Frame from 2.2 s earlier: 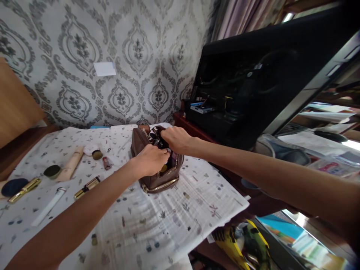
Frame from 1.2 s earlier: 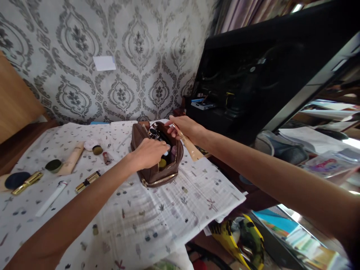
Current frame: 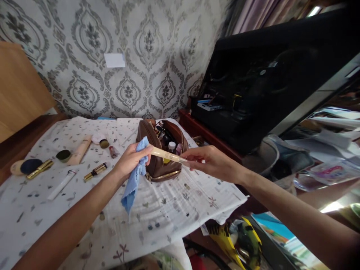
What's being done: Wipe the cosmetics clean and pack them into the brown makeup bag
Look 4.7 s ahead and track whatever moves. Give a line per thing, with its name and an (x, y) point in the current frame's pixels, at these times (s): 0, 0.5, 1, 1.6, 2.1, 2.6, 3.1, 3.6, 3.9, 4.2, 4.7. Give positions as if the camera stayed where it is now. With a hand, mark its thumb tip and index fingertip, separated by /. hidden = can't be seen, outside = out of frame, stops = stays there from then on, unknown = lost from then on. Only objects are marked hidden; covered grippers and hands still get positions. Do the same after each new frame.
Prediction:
blue cleaning cloth: (134, 180) (120, 187) (110, 199) (106, 208) (104, 209) (104, 209) (102, 207) (94, 196) (113, 179) (109, 187) (101, 187)
slim beige cosmetic tube: (166, 155) (156, 166) (150, 177) (175, 130) (167, 130) (167, 130) (170, 133) stops
gold and black serum bottle: (96, 172) (96, 172) (96, 172) (96, 172) (96, 172) (96, 172) (96, 172) (110, 174) (120, 175) (116, 179) (116, 167)
left hand: (158, 147)/(149, 158) (145, 155)/(143, 160) (140, 166)/(136, 170) (122, 167)/(124, 170) (118, 173)/(121, 177) (118, 174)/(121, 178) (112, 169)/(116, 169) (103, 171)/(103, 166) (119, 175)/(120, 169) (115, 172)/(117, 169) (106, 166)/(107, 162)
right hand: (180, 163)/(178, 164) (173, 180)/(165, 177) (161, 197)/(160, 193) (175, 139)/(177, 137) (170, 133)/(169, 131) (169, 133)/(168, 133) (139, 166)/(144, 171) (113, 175)/(114, 172) (121, 168)/(120, 172) (118, 172)/(119, 174) (124, 166)/(123, 163)

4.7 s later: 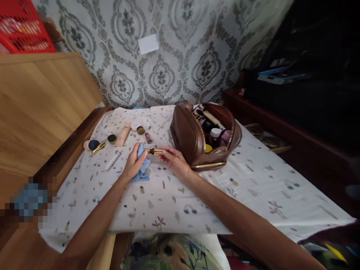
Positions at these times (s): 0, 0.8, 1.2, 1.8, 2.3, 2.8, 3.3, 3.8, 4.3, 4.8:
blue cleaning cloth: (142, 167) (140, 168) (146, 172) (151, 171) (142, 161) (150, 173) (143, 172) (134, 168) (136, 151) (135, 140)
gold and black serum bottle: (154, 151) (153, 154) (151, 160) (149, 153) (151, 163) (151, 163) (154, 155) (149, 152) stops
left hand: (146, 149)/(146, 146) (146, 150)/(146, 151) (149, 150)/(152, 148) (156, 154)/(150, 152) (141, 151)/(143, 163) (149, 146)/(153, 153) (148, 144)/(150, 159) (141, 141)/(141, 145) (143, 131)/(142, 130) (143, 138)/(140, 130)
right hand: (162, 151)/(161, 149) (157, 154)/(159, 157) (153, 167)/(154, 164) (158, 161)/(156, 154) (158, 162)/(159, 159) (158, 167)/(150, 164) (159, 153)/(157, 151) (149, 147)/(150, 146) (151, 155)/(149, 147) (150, 157)/(146, 146)

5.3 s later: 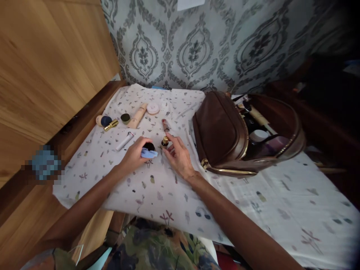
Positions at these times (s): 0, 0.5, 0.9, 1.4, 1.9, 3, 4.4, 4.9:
blue cleaning cloth: (148, 154) (138, 155) (146, 156) (145, 162) (154, 165) (235, 158) (226, 159) (233, 158)
small amber jar with black lid: (148, 147) (149, 152) (152, 154) (158, 157) (164, 168) (341, 153) hidden hidden
left hand: (153, 154)/(153, 143) (142, 156)/(144, 148) (146, 158)/(151, 146) (149, 150)/(152, 146) (158, 153)/(157, 149) (223, 163)/(265, 152) (228, 163)/(245, 158) (229, 164)/(257, 152)
right hand: (165, 149)/(163, 133) (156, 157)/(154, 147) (151, 161)/(149, 151) (155, 168)/(159, 156) (164, 185)/(165, 161) (357, 167)/outside (223, 145)/(234, 152) (219, 144)/(223, 149)

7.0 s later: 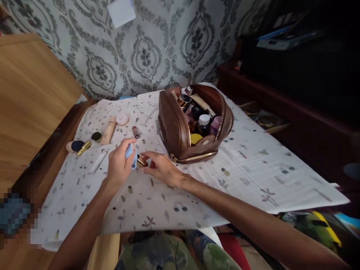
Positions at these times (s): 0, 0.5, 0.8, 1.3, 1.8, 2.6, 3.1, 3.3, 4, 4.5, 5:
blue cleaning cloth: (132, 155) (127, 163) (135, 172) (143, 179) (170, 147) (178, 147) (177, 149) (177, 148) (178, 149) (180, 147) (180, 146)
gold and black serum bottle: (141, 161) (138, 156) (136, 156) (155, 167) (239, 145) (187, 118) hidden hidden hidden (187, 119) (187, 119)
left hand: (132, 146)/(136, 142) (124, 146)/(134, 146) (141, 161)/(142, 156) (147, 167)/(151, 170) (176, 136)/(180, 133) (180, 142)/(191, 129) (179, 142)/(190, 131) (179, 142)/(191, 131) (180, 142)/(190, 130) (178, 144)/(192, 125) (179, 142)/(191, 131)
right hand: (142, 169)/(140, 159) (138, 173)/(140, 168) (136, 176)/(150, 176) (150, 175)/(147, 164) (254, 150)/(252, 143) (192, 120)/(191, 121) (179, 121)/(176, 123) (178, 118)/(174, 121) (182, 118)/(185, 122) (217, 144)/(208, 139) (216, 162)/(210, 158)

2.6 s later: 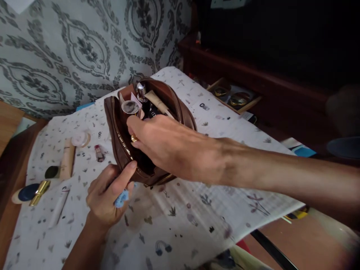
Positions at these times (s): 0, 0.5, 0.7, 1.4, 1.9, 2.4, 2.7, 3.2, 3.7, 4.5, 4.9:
blue cleaning cloth: (121, 199) (123, 197) (124, 197) (124, 197) (124, 197) (126, 192) (126, 192) (112, 184) (90, 158) (91, 191) (77, 198)
small pink lip gloss: (99, 153) (99, 153) (99, 153) (99, 153) (99, 153) (99, 153) (99, 153) (99, 153) (95, 148) (110, 205) (102, 194)
brown makeup bag: (150, 131) (150, 131) (150, 131) (150, 131) (152, 132) (157, 131) (156, 131) (148, 142) stops
left hand: (131, 178)/(137, 161) (131, 177)/(138, 161) (131, 177)/(139, 161) (132, 178)/(138, 160) (132, 178)/(133, 159) (133, 175)/(140, 161) (133, 176)/(139, 159) (116, 176)/(107, 156) (93, 159)/(91, 152) (95, 185)/(98, 179) (72, 183)/(82, 178)
right hand: (139, 144)/(137, 145) (127, 143)/(125, 147) (125, 140)/(122, 144) (129, 139)/(133, 146) (175, 178)/(162, 171) (184, 189)/(176, 187) (185, 187)/(174, 184) (173, 195)/(158, 195) (112, 199)/(106, 191) (98, 212)/(106, 211) (93, 220)/(101, 203)

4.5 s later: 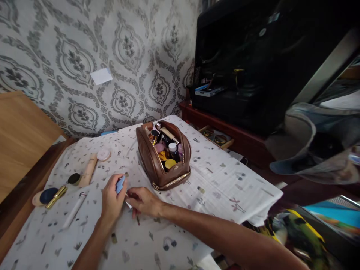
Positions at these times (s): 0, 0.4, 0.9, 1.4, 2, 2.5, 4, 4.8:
blue cleaning cloth: (120, 184) (109, 188) (117, 196) (112, 198) (118, 189) (115, 190) (111, 186) (104, 156)
small pink lip gloss: (128, 202) (123, 192) (125, 200) (119, 197) (125, 195) (125, 189) (126, 181) (130, 186)
left hand: (125, 180)/(125, 177) (113, 173)/(113, 176) (121, 182)/(121, 182) (110, 177)/(115, 187) (123, 172)/(124, 180) (117, 174)/(120, 186) (115, 173)/(116, 178) (107, 151)/(105, 148)
right hand: (122, 202)/(127, 203) (121, 205)/(124, 197) (119, 201)/(125, 196) (119, 212)/(122, 203) (118, 205)/(127, 196) (128, 199)/(126, 189) (131, 191)/(128, 185) (170, 179)/(163, 168)

